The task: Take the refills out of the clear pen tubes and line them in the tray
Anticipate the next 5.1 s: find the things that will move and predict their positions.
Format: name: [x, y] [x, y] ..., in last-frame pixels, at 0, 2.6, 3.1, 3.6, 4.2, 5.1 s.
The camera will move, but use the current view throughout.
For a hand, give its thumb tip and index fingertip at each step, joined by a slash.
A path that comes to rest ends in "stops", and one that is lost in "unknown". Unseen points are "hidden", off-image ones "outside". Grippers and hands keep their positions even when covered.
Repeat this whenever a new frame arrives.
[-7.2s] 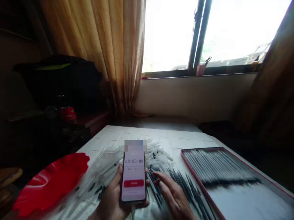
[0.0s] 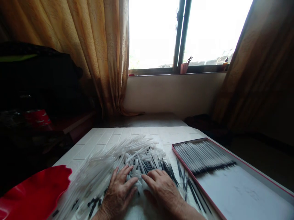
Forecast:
left hand: [131, 185]/[137, 179] [145, 188]/[146, 185] [148, 196]/[146, 181] unknown
right hand: [148, 190]/[143, 182] [167, 168]/[164, 170] [162, 190]/[158, 186] [164, 176]/[159, 171] [163, 169]/[155, 167] [164, 176]/[156, 167]

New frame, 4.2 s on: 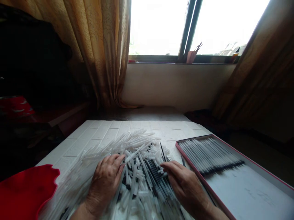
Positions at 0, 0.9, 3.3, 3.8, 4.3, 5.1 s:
clear pen tube: hidden hidden [151, 190] [154, 202] [135, 191] [130, 197]
left hand: [124, 164]/[126, 158] [129, 156]/[131, 155] unknown
right hand: [170, 171]/[160, 168] [172, 180]/[164, 170] [172, 188]/[164, 175] [162, 200]/[155, 190] [166, 190]/[157, 188] [167, 190]/[161, 189]

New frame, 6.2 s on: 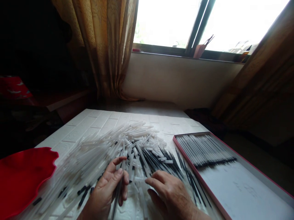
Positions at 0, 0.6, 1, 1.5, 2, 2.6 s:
clear pen tube: [119, 186] [93, 167] [94, 168] [99, 169] [121, 182] [122, 173]
small black pen tip: hidden hidden hidden hidden [137, 183] [141, 192]
left hand: [125, 168]/[125, 160] [92, 151]/[88, 144] [92, 150]/[90, 144] [96, 152]/[94, 148] [119, 161]/[113, 154] [118, 159]/[108, 154]
right hand: [154, 189]/[147, 187] [127, 204]/[122, 194] [125, 187]/[127, 191] [114, 179]/[115, 181] [144, 181]/[140, 180] [142, 200]/[136, 193]

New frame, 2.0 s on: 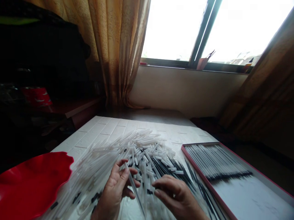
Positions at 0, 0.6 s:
clear pen tube: [135, 189] [135, 180]
small black pen tip: [150, 192] [153, 202]
right hand: [156, 189]/[152, 188] [155, 210]/[148, 202]

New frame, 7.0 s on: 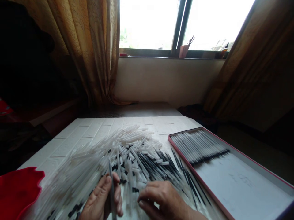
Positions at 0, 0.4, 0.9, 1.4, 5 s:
clear pen tube: [130, 168] [122, 175] [124, 182] [132, 187] [202, 138]
right hand: [140, 201]/[139, 206] [144, 193]/[142, 190] [145, 197]/[140, 192] [147, 180]/[145, 177] [194, 131]/[194, 131]

